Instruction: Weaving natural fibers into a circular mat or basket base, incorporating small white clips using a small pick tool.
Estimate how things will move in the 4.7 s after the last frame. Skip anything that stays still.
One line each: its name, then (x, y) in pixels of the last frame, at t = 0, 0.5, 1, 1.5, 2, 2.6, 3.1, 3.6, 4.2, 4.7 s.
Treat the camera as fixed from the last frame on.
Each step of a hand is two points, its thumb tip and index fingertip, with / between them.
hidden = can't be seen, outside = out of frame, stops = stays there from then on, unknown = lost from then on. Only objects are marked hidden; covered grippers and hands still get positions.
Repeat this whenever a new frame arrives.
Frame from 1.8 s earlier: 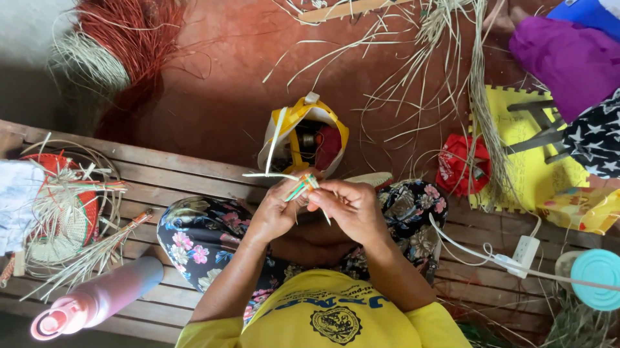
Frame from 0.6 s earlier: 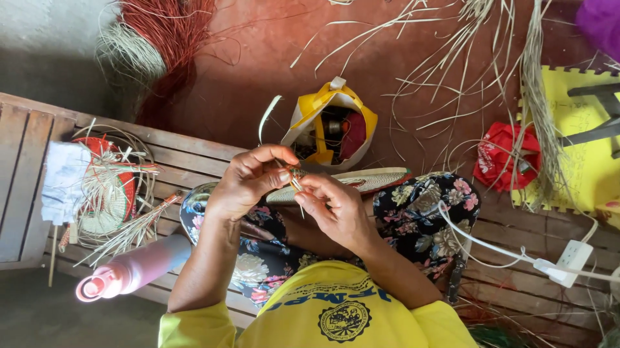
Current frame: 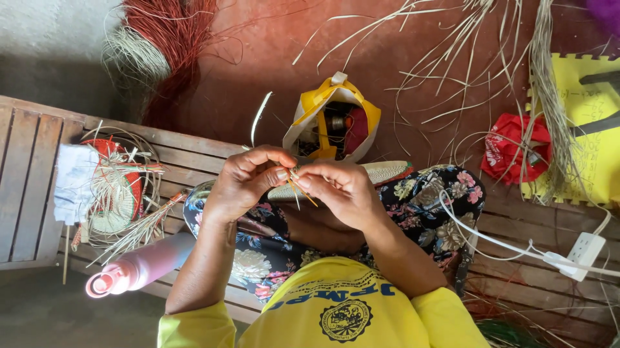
small woven fiber piece with loose strands: (293, 176) (297, 176) (295, 175) (289, 170) (286, 167) (287, 166) (281, 164) (282, 164) (278, 161) (276, 159)
left hand: (290, 172)/(293, 163) (289, 165)/(295, 163) (290, 167)/(296, 162) (278, 160)/(287, 156) (276, 159)/(285, 157) (282, 158)/(286, 152) (274, 158)/(279, 148) (277, 157)/(284, 151) (271, 154)/(280, 148) (270, 154)/(280, 145)
right hand: (304, 183)/(293, 175) (320, 169)/(308, 163) (307, 177)/(300, 168) (305, 176)/(296, 166) (300, 175)/(291, 164) (304, 175)/(291, 162) (299, 176)/(286, 160) (299, 173)/(284, 159) (293, 172)/(280, 159) (290, 167)/(279, 158)

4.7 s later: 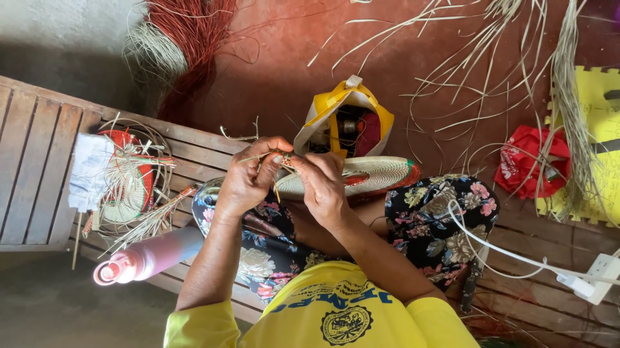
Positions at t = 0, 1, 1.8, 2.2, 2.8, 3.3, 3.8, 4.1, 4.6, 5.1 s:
left hand: (282, 154)/(291, 146) (278, 154)/(286, 147) (279, 147)/(285, 140) (278, 149)/(283, 144) (267, 149)/(280, 145) (271, 152)/(278, 147) (274, 147)/(285, 144) (270, 149)/(282, 146) stops
right hand: (301, 168)/(290, 159) (296, 168)/(285, 161) (298, 163)/(288, 157) (294, 163)/(284, 158) (292, 163)/(282, 156) (296, 166)/(281, 155) (293, 162)/(283, 156) (288, 162)/(282, 157) (290, 166)/(281, 161) (284, 166)/(282, 162)

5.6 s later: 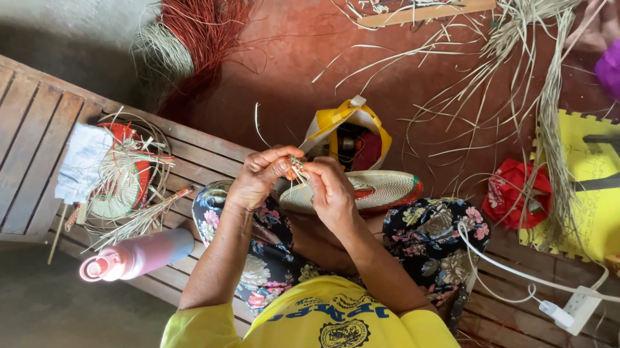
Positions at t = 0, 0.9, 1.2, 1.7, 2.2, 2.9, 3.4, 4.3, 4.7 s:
left hand: (288, 160)/(297, 150) (293, 164)/(301, 165) (296, 170)/(304, 169) (300, 168)/(294, 167) (300, 176)/(305, 164) (304, 169)/(305, 165) (305, 170)/(306, 164) (289, 160)/(286, 158) (282, 156)/(284, 155)
right hand: (312, 171)/(303, 166) (307, 178)/(304, 172) (306, 178)/(303, 172) (311, 180)/(304, 173) (308, 176)/(303, 175) (308, 175)/(308, 166) (310, 171)/(308, 168) (300, 170)/(303, 165) (298, 169)/(302, 166)

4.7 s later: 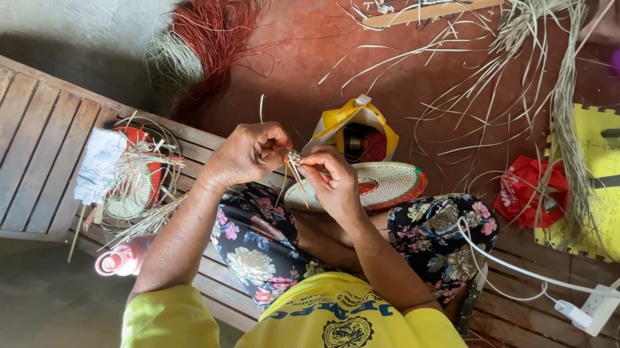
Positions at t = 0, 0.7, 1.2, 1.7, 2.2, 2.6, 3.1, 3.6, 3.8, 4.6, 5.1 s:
small woven fiber piece with loose strands: (294, 159) (294, 160) (294, 161) (293, 161) (293, 161) (294, 159) (293, 161) (298, 161) (296, 160) (300, 163) (308, 164)
left hand: (284, 153)/(285, 152) (280, 153)/(283, 155) (281, 155)/(282, 157) (282, 156)/(283, 156) (287, 158)/(287, 155) (284, 157)/(284, 155) (285, 159)/(285, 157) (290, 162)/(289, 149) (289, 156)/(289, 148) (297, 155)/(298, 146) (309, 158)/(314, 149)
right hand: (299, 165)/(303, 162) (300, 168)/(302, 163) (299, 168)/(302, 164) (299, 167)/(301, 164) (300, 167)/(302, 164) (301, 167)/(304, 162) (299, 167)/(301, 162) (300, 167)/(303, 159) (300, 166)/(303, 158) (307, 169)/(313, 160) (317, 167)/(318, 165)

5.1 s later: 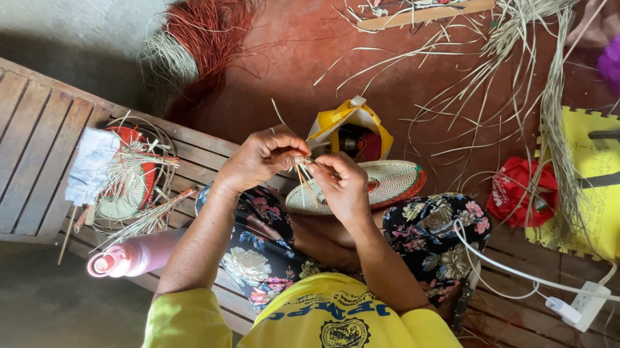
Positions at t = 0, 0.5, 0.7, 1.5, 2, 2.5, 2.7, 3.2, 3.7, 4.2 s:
small woven fiber piece with loose strands: (304, 163) (314, 169) (314, 169) (316, 171) (315, 167) (311, 165) (311, 164) (306, 161) stops
left hand: (305, 157)/(310, 149) (308, 171)/(315, 155) (307, 171)/(313, 155) (315, 174)/(314, 162) (308, 155)/(310, 151) (309, 160)/(311, 152) (304, 156)/(307, 148) stops
right hand: (313, 167)/(314, 165) (325, 171)/(326, 176) (334, 176)/(331, 180) (320, 180)/(316, 178) (332, 172)/(328, 166) (324, 175)/(317, 166) (325, 173)/(317, 164) (320, 172)/(312, 162) (314, 170)/(308, 161) (313, 169)/(311, 165)

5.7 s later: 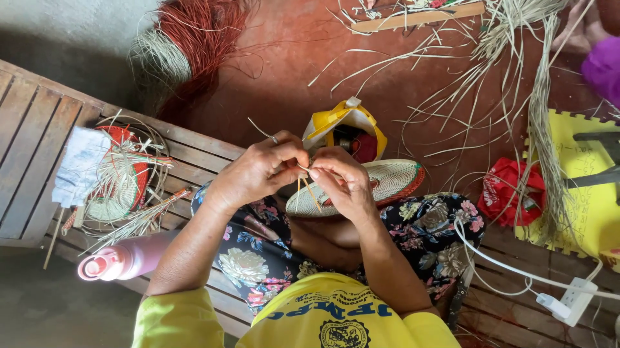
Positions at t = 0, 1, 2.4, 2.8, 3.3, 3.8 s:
left hand: (303, 174)/(308, 166) (294, 163)/(296, 156) (297, 159)/(300, 156) (301, 170)/(307, 150) (306, 172)/(309, 154) (306, 161)/(306, 149)

